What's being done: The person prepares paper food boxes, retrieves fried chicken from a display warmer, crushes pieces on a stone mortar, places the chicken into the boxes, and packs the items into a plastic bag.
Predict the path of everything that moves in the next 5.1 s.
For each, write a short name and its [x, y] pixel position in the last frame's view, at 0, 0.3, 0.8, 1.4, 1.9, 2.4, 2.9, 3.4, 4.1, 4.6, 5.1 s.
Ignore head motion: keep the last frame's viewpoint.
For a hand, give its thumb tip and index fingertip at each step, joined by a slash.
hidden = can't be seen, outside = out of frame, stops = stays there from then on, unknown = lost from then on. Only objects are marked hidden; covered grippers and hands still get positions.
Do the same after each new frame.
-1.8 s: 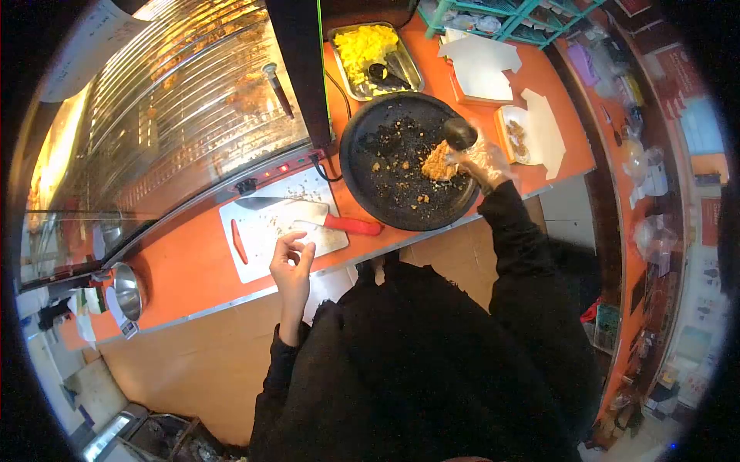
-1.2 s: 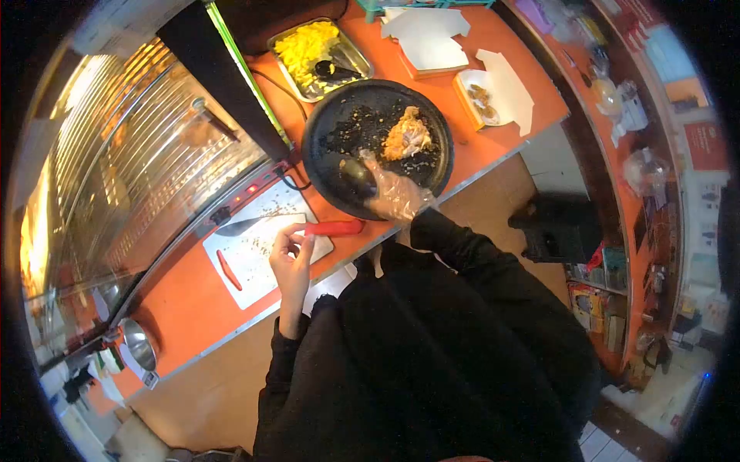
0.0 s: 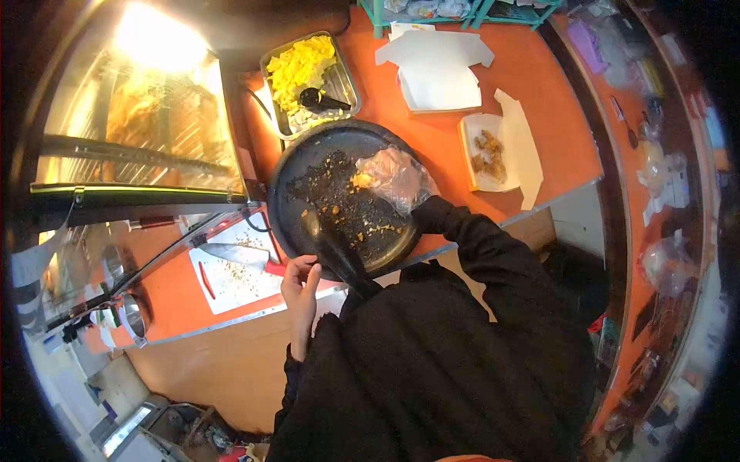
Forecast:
crushed fried chicken piece: [370, 178] [382, 188] [443, 74] [447, 84] [449, 91] stops
clear plastic glove: [397, 179] [395, 189] [459, 91] [447, 92] [334, 225] [262, 251] [197, 252] [168, 222] [177, 229] stops
sliding glass warmer door: [125, 240] [125, 240] [125, 240] [125, 240] [125, 240] [125, 240] [118, 232] [109, 250] [131, 225] [124, 230] [124, 230]
left hand: [318, 266]/[314, 260] [331, 254]/[327, 249] [331, 250]/[326, 244] [316, 245]/[308, 237] [288, 237]/[280, 233] [207, 247]/[195, 243] [149, 233]/[143, 237] [134, 247]/[128, 253] [153, 239]/[152, 236] [155, 285]/[136, 289] [58, 287]/[43, 296]
right hand: [383, 190]/[379, 186] [376, 192]/[371, 187] [430, 73]/[431, 71] [412, 78]/[409, 71] [291, 255]/[283, 241] [285, 297]/[276, 225] [199, 325]/[193, 239] [143, 275]/[128, 234] [228, 256]/[223, 247] [482, 186]/[483, 200] [491, 178]/[487, 183]

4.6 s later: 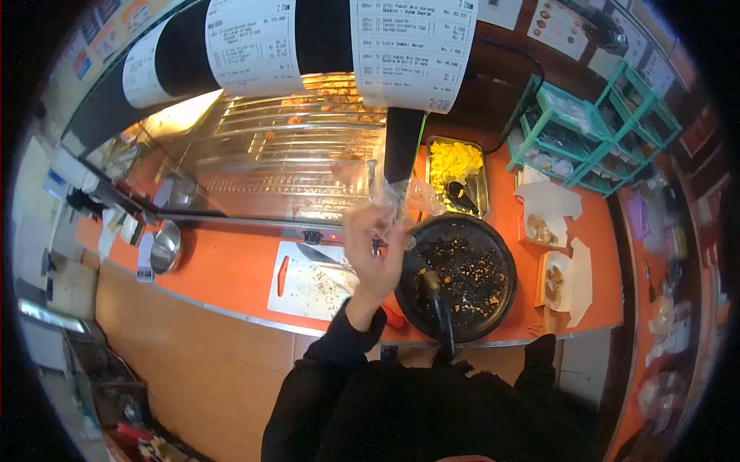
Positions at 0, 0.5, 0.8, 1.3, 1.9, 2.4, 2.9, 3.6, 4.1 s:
paper food box with small fried bits: [560, 282] [557, 279] [555, 278] [555, 278] [553, 276] [566, 264] [572, 262] stops
white paper food box: [546, 221] [546, 221] [546, 221] [546, 221] [546, 221] [544, 221] [544, 224] [561, 217] [549, 219]
small orange sauce packet: hidden hidden hidden hidden hidden hidden hidden [636, 178] [581, 205]
left hand: [402, 224]/[386, 211] [390, 122]/[333, 95] [382, 124]/[330, 97] [373, 138]/[324, 105] [514, 249]/[518, 230] [516, 223]/[508, 224] [508, 221]/[508, 224] [535, 207]/[525, 212] [523, 204]/[514, 214]
right hand: [547, 302]/[540, 316] [550, 301]/[544, 306] [554, 306]/[547, 310] [554, 305]/[545, 312] [557, 305]/[545, 307] [589, 272]/[581, 274] [636, 150]/[636, 149] [623, 177]/[621, 175] [568, 204]/[566, 201]

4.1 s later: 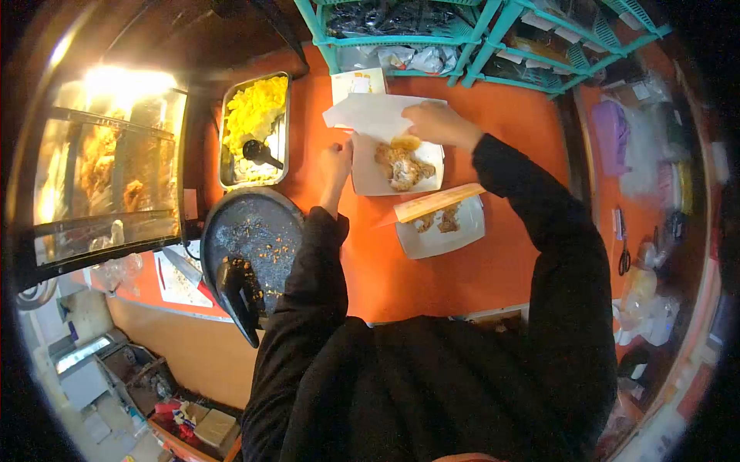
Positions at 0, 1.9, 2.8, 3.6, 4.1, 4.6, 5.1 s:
paper food box with small fried bits: [439, 223] [439, 223] [440, 220] [473, 202] [494, 155] [479, 152] [479, 152]
white paper food box: [395, 154] [409, 160] [409, 160] [441, 146] [466, 91] stops
small orange sauce packet: [405, 144] [432, 163] stops
printed order ticket: hidden hidden hidden hidden hidden [32, 291] [527, 223]
left hand: [349, 139]/[344, 152] [349, 217]/[342, 211] [443, 253]/[440, 226] [407, 172]/[401, 159] [378, 132]/[380, 141] [41, 316]/[40, 302] [455, 280]/[449, 238]
right hand: [415, 131]/[416, 123] [586, 12]/[577, 15] [461, 212]/[463, 199] [504, 211]/[510, 205] [520, 166]/[517, 168] [442, 177]/[449, 155] [555, 213]/[612, 211]

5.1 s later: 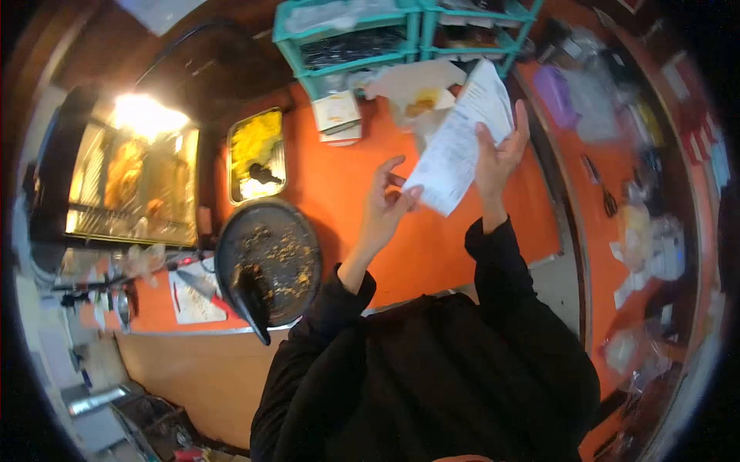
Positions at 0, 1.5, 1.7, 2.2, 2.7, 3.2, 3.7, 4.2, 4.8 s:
printed order ticket: [460, 139] [458, 182] [458, 182] [458, 182] [458, 182] [458, 182] hidden hidden hidden
long printed receipt with logo: hidden [679, 328] [678, 326] [667, 313] [676, 357] [580, 424] [334, 458] [178, 378] [89, 263]
left hand: [418, 192]/[406, 165] [654, 305]/[659, 300] [659, 312]/[663, 307] [654, 308]/[655, 304] [690, 323]/[689, 334] outside outside [154, 393]/[152, 393] [82, 315]/[79, 310]
right hand: [478, 124]/[519, 104] [657, 383]/[655, 382] [667, 326]/[666, 325] [664, 313]/[672, 306] [671, 371]/[678, 355] [583, 450]/[581, 438] outside [144, 394]/[149, 388] [47, 296]/[46, 292]

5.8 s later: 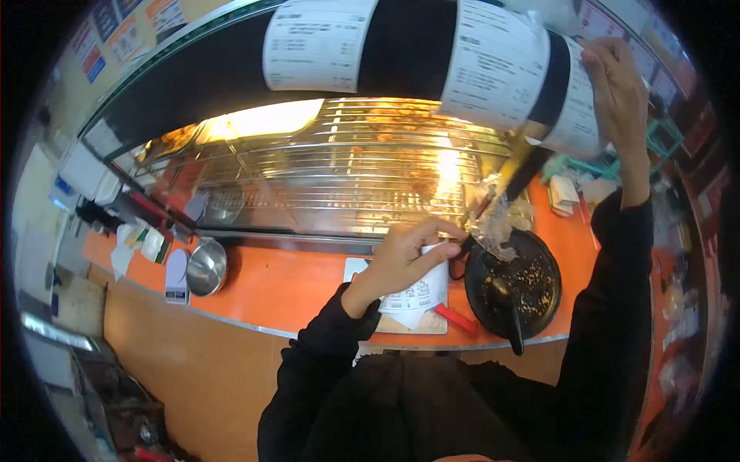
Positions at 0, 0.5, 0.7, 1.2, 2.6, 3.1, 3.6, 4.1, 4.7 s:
long printed receipt with logo: [578, 104] [604, 102] [604, 102] [604, 102] [604, 102] hidden hidden hidden hidden
short torn receipt slip: [416, 286] [460, 278] [478, 274] [551, 248] [630, 332] [654, 438] hidden [680, 372] hidden
left hand: [458, 248]/[460, 229] [483, 296]/[479, 242] [480, 283]/[484, 229] [488, 231]/[492, 181] [618, 348]/[626, 318] [656, 404]/[663, 399] [683, 381]/[691, 368] unknown
right hand: [586, 52]/[585, 44] [488, 238]/[487, 166] [514, 266]/[518, 198] [563, 239]/[587, 195] [684, 319]/[689, 294] [655, 442]/[658, 438] unknown

